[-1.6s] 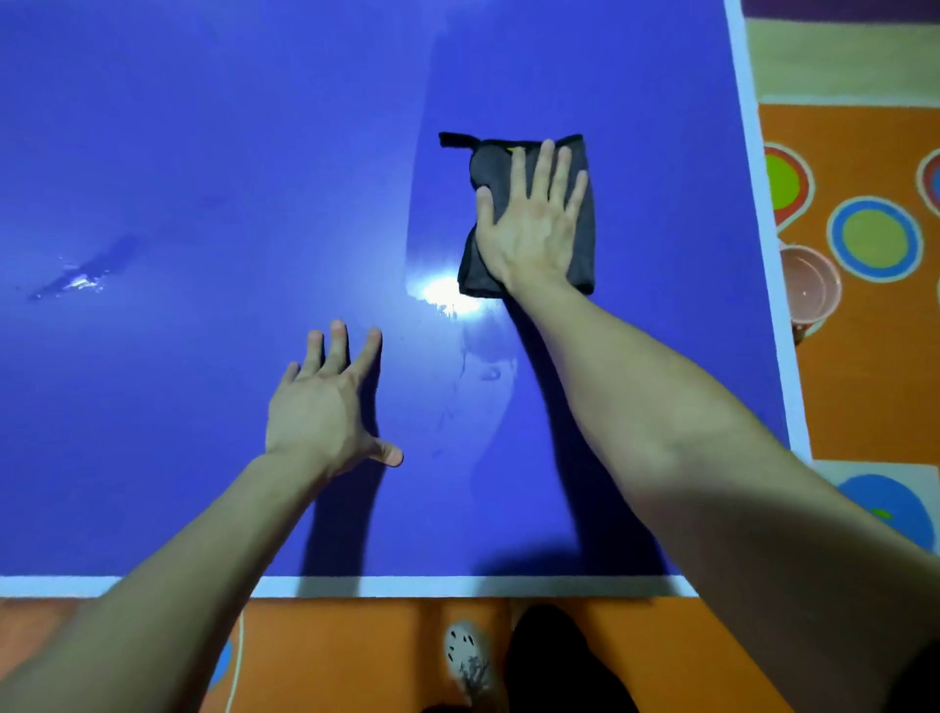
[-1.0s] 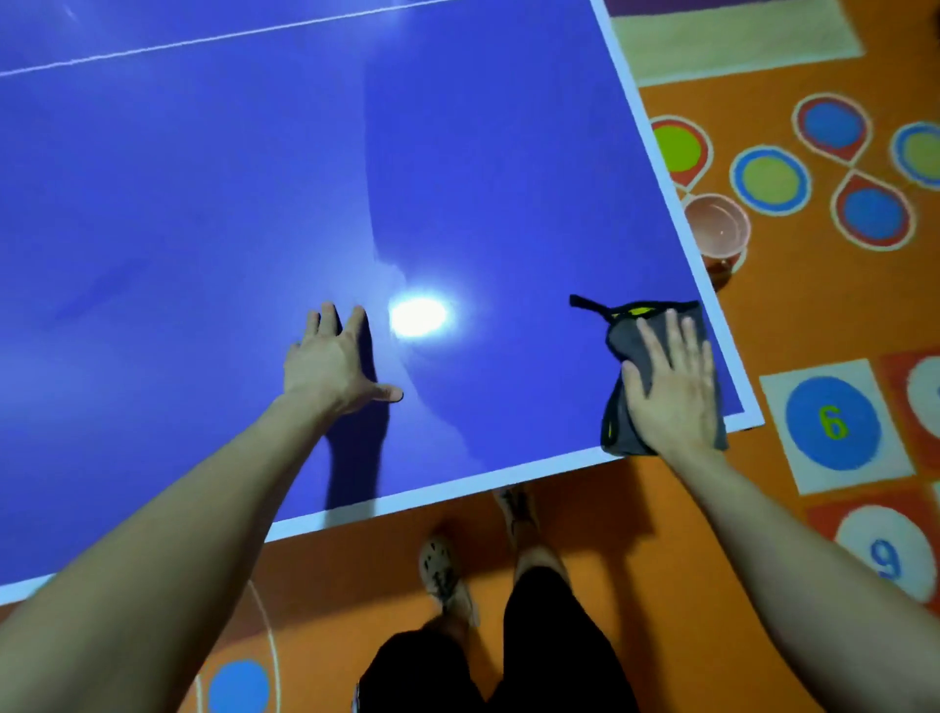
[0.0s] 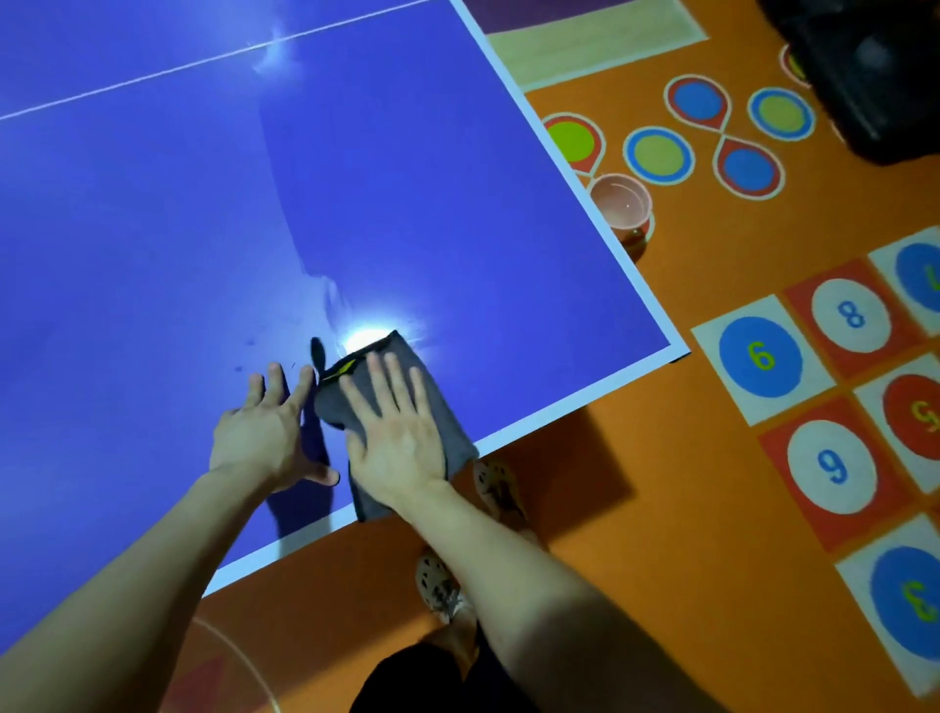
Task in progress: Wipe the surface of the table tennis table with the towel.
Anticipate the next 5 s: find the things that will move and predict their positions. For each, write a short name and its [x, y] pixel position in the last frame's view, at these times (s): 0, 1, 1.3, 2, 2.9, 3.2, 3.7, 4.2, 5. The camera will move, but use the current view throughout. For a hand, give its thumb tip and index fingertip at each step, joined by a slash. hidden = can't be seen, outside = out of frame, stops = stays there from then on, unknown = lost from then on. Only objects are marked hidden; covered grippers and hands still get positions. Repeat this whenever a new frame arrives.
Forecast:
gray towel with black trim: [391, 420] [560, 271] [509, 264] [467, 210] [307, 202] [482, 115] [327, 111] [293, 81] [352, 61]
left hand: [351, 483]/[308, 359] [298, 385]/[274, 356] [300, 322]/[277, 254] [272, 261]/[247, 191] [266, 251]/[230, 155] [265, 247]/[228, 149] [245, 201]/[206, 146] [238, 198]/[187, 111] [238, 189]/[187, 104]
right hand: [349, 427]/[349, 369] [539, 255]/[555, 217] [486, 242]/[511, 203] [435, 197]/[458, 160] [269, 208]/[259, 161] [459, 99]/[482, 74] [303, 110]/[297, 74] [259, 71]/[265, 37] [322, 50]/[330, 22]

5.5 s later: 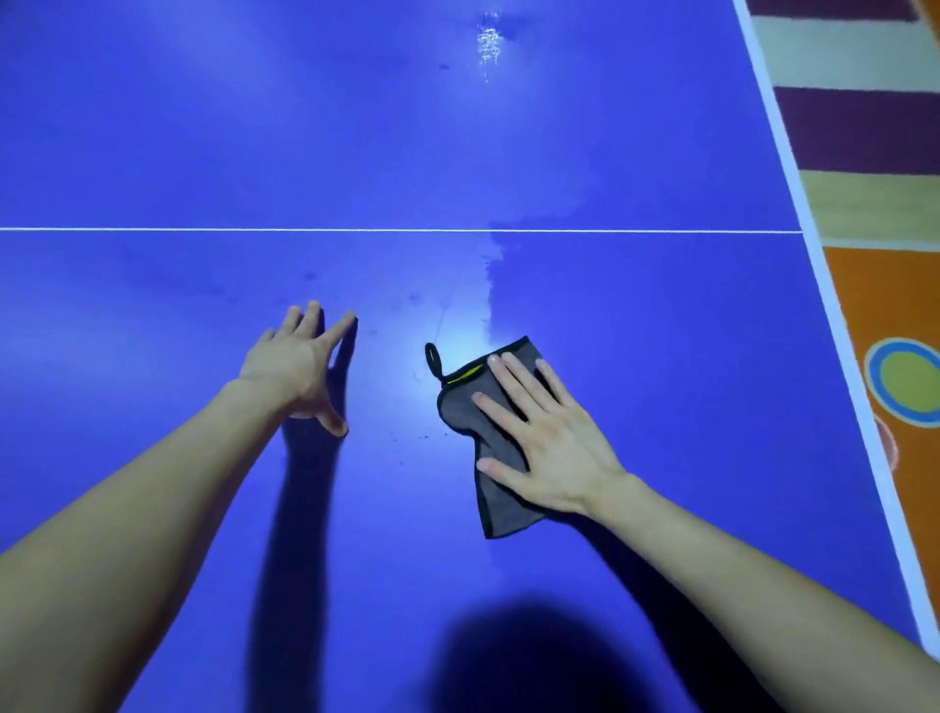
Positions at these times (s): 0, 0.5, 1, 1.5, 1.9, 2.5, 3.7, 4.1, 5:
gray towel with black trim: [507, 435] [458, 246] [435, 385] [419, 449] [434, 266] [390, 374] [363, 368] [402, 573] [493, 536]
left hand: [358, 442]/[356, 307] [351, 440]/[351, 306] [350, 439]/[349, 306] [350, 440]/[347, 306] [350, 435]/[347, 309] [290, 461]/[281, 408] [271, 449]/[265, 404] [264, 515]/[263, 475] outside/[219, 674]
right hand: [483, 454]/[482, 391] [406, 239]/[434, 191] [389, 402]/[404, 333] [361, 498]/[369, 413] [377, 262]/[426, 215] [346, 402]/[346, 341] [312, 370]/[331, 324] [355, 587]/[358, 525] [430, 523]/[470, 470]

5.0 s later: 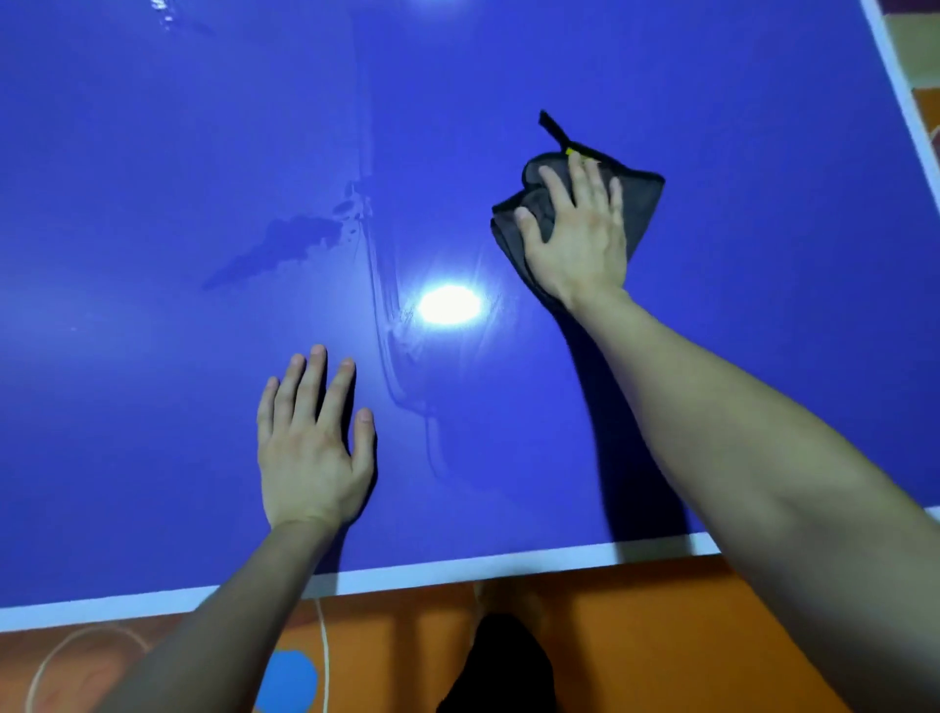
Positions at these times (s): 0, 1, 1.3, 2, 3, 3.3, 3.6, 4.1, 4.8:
gray towel with black trim: [576, 223] [645, 486] [562, 500] [434, 476] [458, 463] [506, 413] [353, 413] [266, 392] [217, 325]
left hand: [358, 406]/[337, 359] [358, 404]/[340, 356] [327, 437]/[316, 401] [276, 554]/[191, 442] [270, 588]/[188, 444] [273, 585]/[184, 444] [203, 524]/[190, 443] [144, 374]/[125, 282] [146, 357]/[112, 212]
right hand: [518, 208]/[546, 170] [589, 491]/[596, 432] [495, 505]/[518, 437] [360, 489]/[385, 417] [405, 468]/[408, 416] [433, 398]/[469, 341] [309, 428]/[305, 370] [194, 409]/[206, 343] [161, 354]/[158, 299]

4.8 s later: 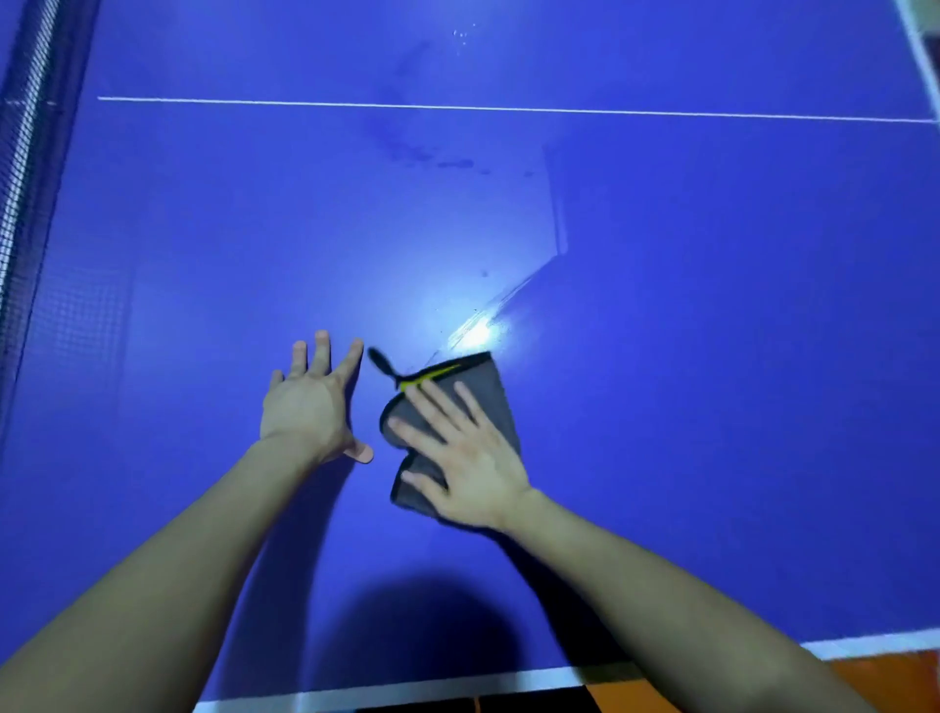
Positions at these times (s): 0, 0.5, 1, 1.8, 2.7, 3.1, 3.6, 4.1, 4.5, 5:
gray towel with black trim: [451, 437] [505, 321] [704, 361] [588, 263] [506, 168] [612, 153] [699, 165] [504, 225] [746, 265] [504, 296]
left hand: [383, 460]/[357, 328] [380, 461]/[356, 329] [370, 376]/[366, 335] [455, 289]/[452, 186] [458, 282]/[460, 176] [457, 284]/[461, 177] [454, 287]/[461, 179] [458, 285]/[463, 180] [463, 287]/[462, 184] [393, 338]/[395, 241]
right hand: [407, 463]/[398, 410] [454, 321]/[467, 277] [667, 333]/[699, 313] [542, 257]/[556, 217] [478, 166]/[473, 138] [571, 146]/[578, 122] [667, 150]/[668, 131] [470, 224]/[469, 191] [714, 250]/[727, 230] [475, 296]/[475, 269]

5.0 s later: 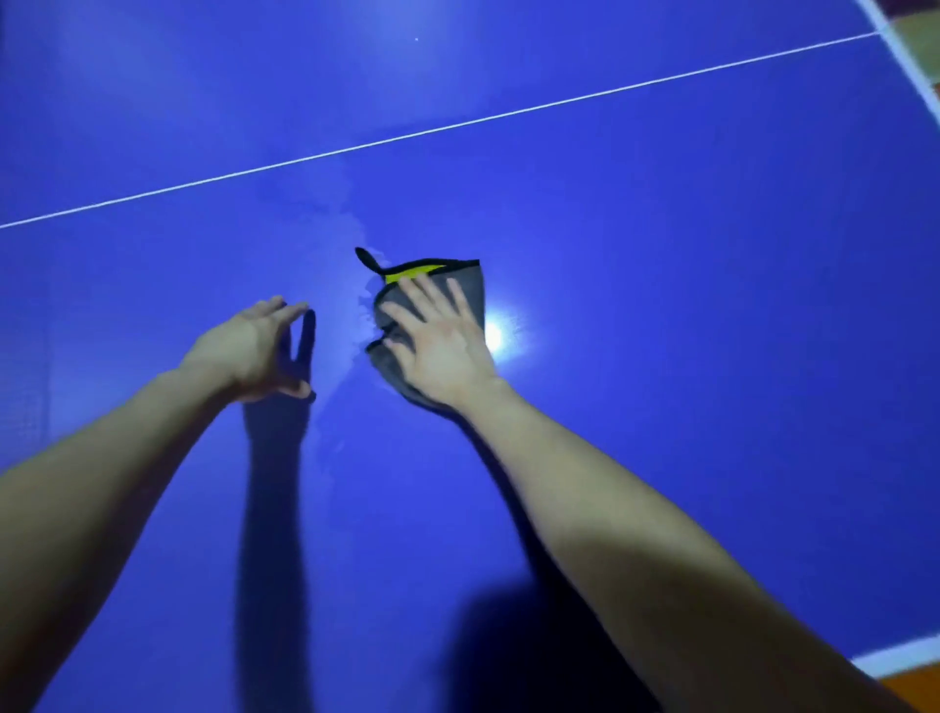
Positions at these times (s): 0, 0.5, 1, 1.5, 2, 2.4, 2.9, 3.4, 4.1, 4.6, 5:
gray towel with black trim: [429, 332] [524, 372] [679, 415] [408, 465] [799, 478] [497, 610] [784, 618] [779, 659] outside outside outside
left hand: [316, 404]/[303, 301] [355, 580]/[303, 428] [357, 594]/[309, 439] [350, 590]/[306, 445] [356, 609]/[342, 549] outside/[370, 617] outside/[384, 617] outside/[393, 618] outside outside outside/[362, 682]
right hand: [395, 340]/[392, 310] [465, 370]/[485, 339] [634, 409]/[668, 359] [357, 475]/[368, 420] [751, 460]/[773, 425] [459, 638]/[456, 570] [737, 610]/[756, 551] [729, 655]/[733, 590] outside/[398, 693] outside outside

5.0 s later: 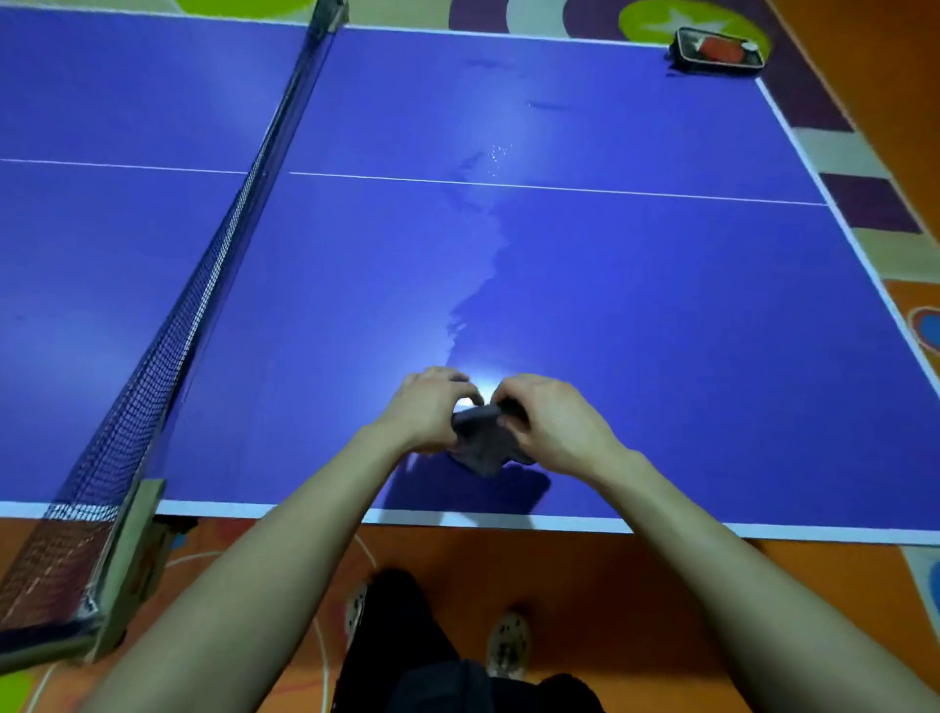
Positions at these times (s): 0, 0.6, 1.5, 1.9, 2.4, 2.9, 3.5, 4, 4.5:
gray towel with black trim: [486, 437] [429, 278] [446, 257] [454, 255] [456, 225] [463, 195] [490, 200] [464, 308] [445, 198]
left hand: [452, 438]/[472, 410] [387, 257]/[397, 256] [393, 269]/[393, 261] [392, 263]/[385, 248] [390, 262]/[383, 244] stops
right hand: [508, 412]/[503, 413] [487, 277]/[481, 270] [453, 257]/[462, 255] [431, 259]/[434, 236] [434, 229]/[441, 208] [440, 193]/[448, 176] [471, 200]/[474, 184] [434, 330]/[438, 294] [417, 199]/[422, 184]

